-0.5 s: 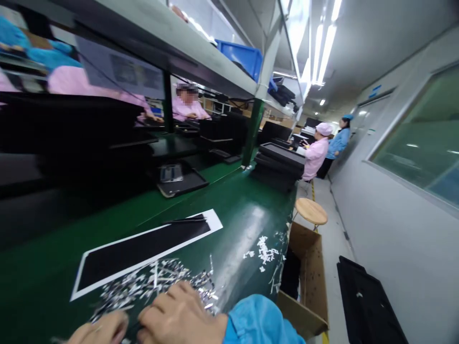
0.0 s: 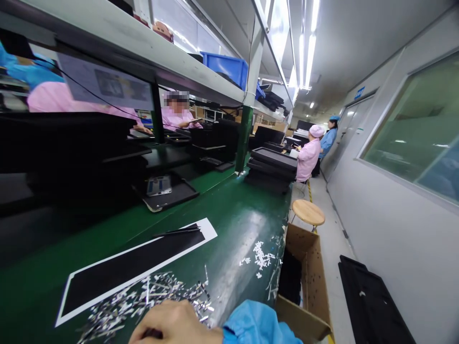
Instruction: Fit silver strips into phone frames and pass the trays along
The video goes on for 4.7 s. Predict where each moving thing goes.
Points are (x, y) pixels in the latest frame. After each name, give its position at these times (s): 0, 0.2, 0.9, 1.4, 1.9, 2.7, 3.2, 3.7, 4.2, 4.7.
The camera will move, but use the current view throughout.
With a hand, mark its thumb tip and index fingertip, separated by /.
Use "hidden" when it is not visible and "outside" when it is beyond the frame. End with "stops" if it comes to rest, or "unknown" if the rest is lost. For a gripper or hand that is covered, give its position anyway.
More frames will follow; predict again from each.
right hand: outside outside outside (240, 261)/(243, 260) (184, 323)/(172, 331) unknown

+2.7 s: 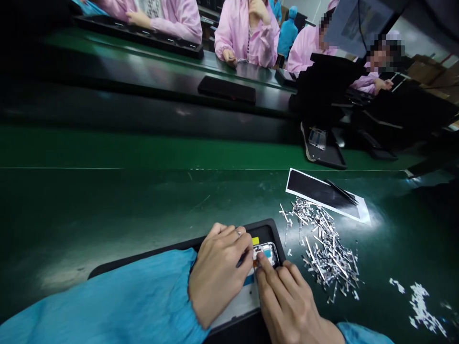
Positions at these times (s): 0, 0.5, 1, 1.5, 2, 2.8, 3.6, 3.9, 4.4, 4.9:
black tray: (197, 287) (197, 287) (197, 287) (197, 287) (197, 287) (197, 287) (197, 287) (197, 287) (197, 287) (208, 291)
left hand: (251, 242)/(251, 259) (250, 242)/(250, 261) (248, 241)/(250, 259) (245, 244)/(251, 258) (245, 246)/(251, 258) (243, 248)/(256, 249) (239, 247)/(248, 252) (237, 240)/(240, 250) (232, 245)/(235, 247) (231, 246)/(234, 247)
right hand: (274, 296)/(255, 274) (274, 294)/(256, 273) (271, 294)/(256, 271) (272, 290)/(256, 268) (271, 290)/(255, 271) (268, 287)/(253, 269) (265, 287)/(250, 267) (265, 286)/(250, 267) (262, 286)/(247, 272) (258, 284)/(244, 269)

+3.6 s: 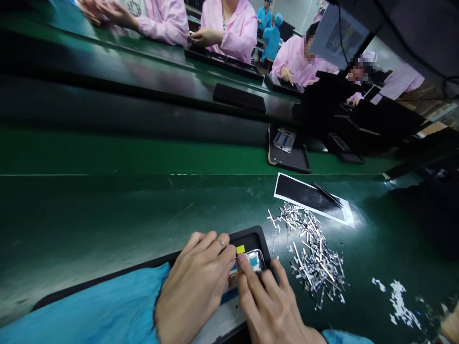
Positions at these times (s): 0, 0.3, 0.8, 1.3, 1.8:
black tray: (172, 301) (172, 301) (172, 301) (177, 309) (171, 317)
phone frame with blue tape: (212, 301) (212, 301) (212, 301) (203, 305) (201, 308)
left hand: (224, 259)/(234, 263) (222, 251)/(225, 262) (217, 257)/(220, 259) (215, 258)/(218, 259) (213, 259)/(217, 259)
right hand: (251, 301)/(236, 279) (251, 301)/(236, 279) (247, 302)/(233, 286) (243, 300)/(229, 283) (238, 310)/(223, 288)

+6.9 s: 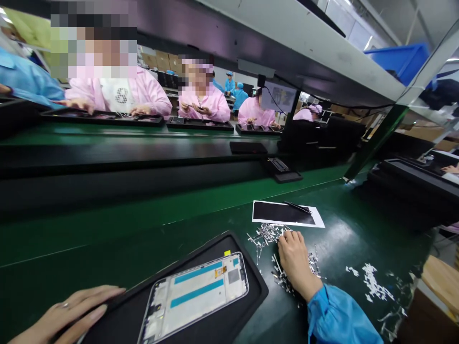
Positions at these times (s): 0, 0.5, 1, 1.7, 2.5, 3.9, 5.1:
black tray: hidden hidden (208, 286) (212, 277) (212, 277) outside outside
phone frame with blue tape: hidden hidden (211, 286) (209, 275) hidden (194, 330) outside
small silver strip: hidden hidden (291, 244) (285, 241) (276, 250) (175, 279) (202, 299)
right hand: (284, 242)/(279, 245) (282, 247)/(275, 251) (287, 238)/(285, 246) (287, 236)/(283, 242) (281, 247)/(280, 255) outside/(232, 302) (234, 306)/(221, 302)

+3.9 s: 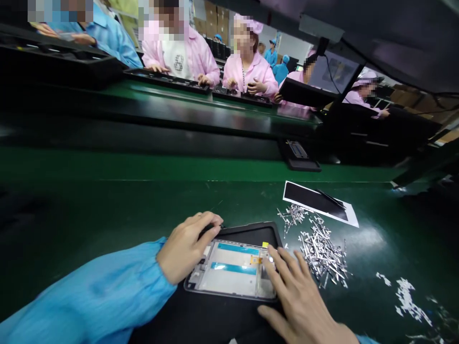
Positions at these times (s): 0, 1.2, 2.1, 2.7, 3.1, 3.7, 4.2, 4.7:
black tray: (215, 287) (202, 287) stops
phone frame with blue tape: (231, 269) (214, 284) stops
small silver strip: (220, 226) (239, 249) (240, 250) (238, 250) (238, 250) hidden hidden hidden
left hand: (219, 227)/(221, 230) (234, 243)/(232, 256) (236, 242)/(234, 257) (233, 241)/(237, 255) (229, 245)/(237, 257) (230, 248)/(237, 254) (225, 247)/(236, 255) (222, 245)/(231, 256)
right hand: (265, 300)/(264, 260) (265, 264)/(255, 257) (251, 282)/(238, 271) (248, 282)/(236, 272) (247, 282)/(237, 277) (246, 280)/(234, 268) (250, 273)/(238, 266) (242, 281)/(235, 268)

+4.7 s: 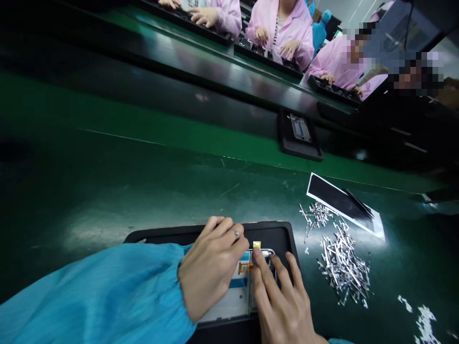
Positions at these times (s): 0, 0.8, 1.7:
phone frame with blue tape: (222, 288) (222, 288) (209, 288)
left hand: (239, 243)/(248, 256) (237, 249)/(233, 233) (232, 245)/(233, 230)
right hand: (264, 298)/(251, 271) (266, 297)/(250, 272) (249, 293)/(236, 267)

